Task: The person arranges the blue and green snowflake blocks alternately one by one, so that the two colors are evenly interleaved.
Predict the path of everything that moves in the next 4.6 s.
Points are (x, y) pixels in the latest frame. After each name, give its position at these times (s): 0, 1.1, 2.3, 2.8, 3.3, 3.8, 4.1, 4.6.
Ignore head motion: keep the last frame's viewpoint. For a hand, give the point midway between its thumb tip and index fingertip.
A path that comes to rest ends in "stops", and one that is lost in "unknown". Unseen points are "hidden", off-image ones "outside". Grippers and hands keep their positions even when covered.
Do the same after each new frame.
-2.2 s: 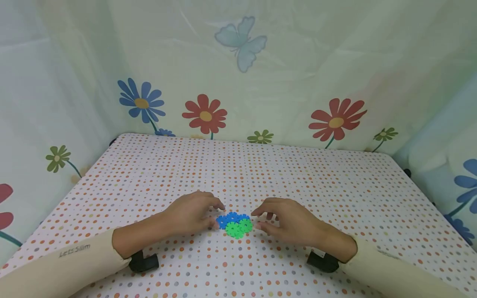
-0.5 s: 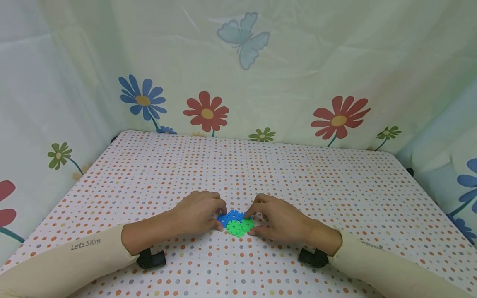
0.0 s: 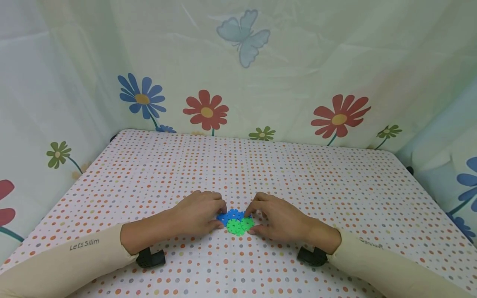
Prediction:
blue snowflake block: (224, 218) (221, 211) (221, 211) (221, 211) (221, 211) (218, 205) (215, 200) (213, 193)
green snowflake block: (248, 223) (248, 223) (249, 223) (247, 222) (244, 218) (240, 204) (236, 196) (232, 185)
left hand: (235, 220) (233, 212) (233, 212) (233, 212) (233, 211) (230, 207) (227, 200) (225, 193)
right hand: (257, 225) (256, 223) (259, 225) (256, 224) (254, 218) (251, 203) (247, 195) (243, 185)

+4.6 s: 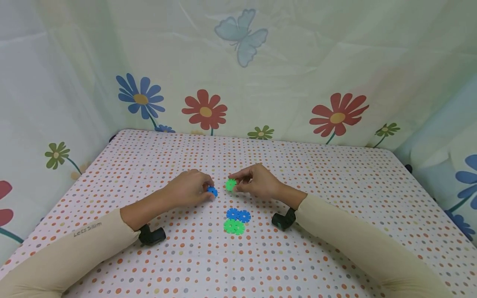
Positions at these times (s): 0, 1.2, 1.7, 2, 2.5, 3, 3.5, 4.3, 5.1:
blue snowflake block: (212, 192) (212, 182) stops
green snowflake block: (231, 185) (224, 183) stops
left hand: (224, 193) (223, 184) stops

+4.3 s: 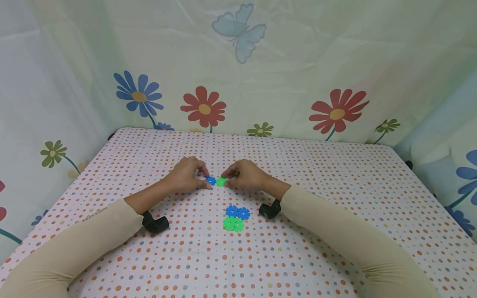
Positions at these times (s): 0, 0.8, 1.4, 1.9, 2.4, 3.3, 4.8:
blue snowflake block: (232, 211) (232, 211) (232, 211) (232, 211) (231, 211) (231, 211) (235, 179)
left hand: (221, 182) (221, 181) (231, 181) stops
right hand: (234, 181) (235, 180) (243, 196) (243, 209) (242, 212) (242, 213) (248, 181)

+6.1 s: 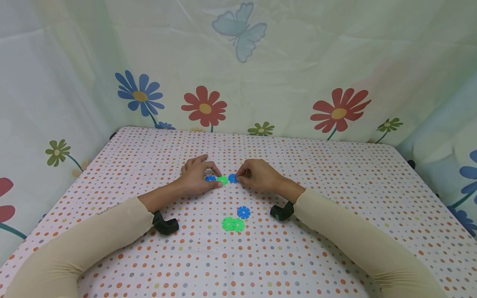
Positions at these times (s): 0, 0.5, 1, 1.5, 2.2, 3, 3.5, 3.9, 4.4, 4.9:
right hand: (247, 179) (243, 178) (243, 180) (244, 180) (243, 181) (243, 180) (244, 187) (241, 215) (237, 226) (237, 226)

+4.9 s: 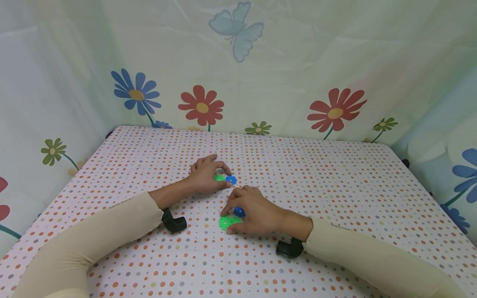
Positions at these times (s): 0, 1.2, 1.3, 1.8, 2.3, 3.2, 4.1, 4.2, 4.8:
green snowflake block: (225, 223) (230, 210) (231, 206) (243, 191) (245, 182) (242, 179) stops
right hand: (234, 225) (238, 212) (241, 208) (252, 191) (254, 182) (252, 179) stops

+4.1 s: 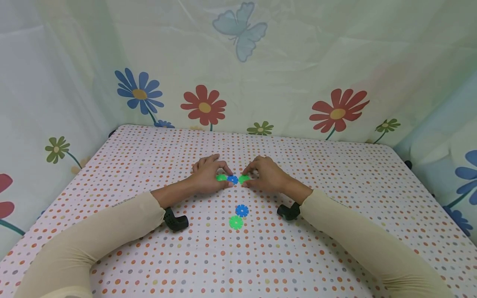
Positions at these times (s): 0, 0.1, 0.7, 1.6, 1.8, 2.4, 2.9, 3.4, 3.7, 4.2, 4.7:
right hand: (253, 180) (253, 180) (253, 180) (253, 180) (253, 180) (253, 178) (252, 198) (251, 214) stops

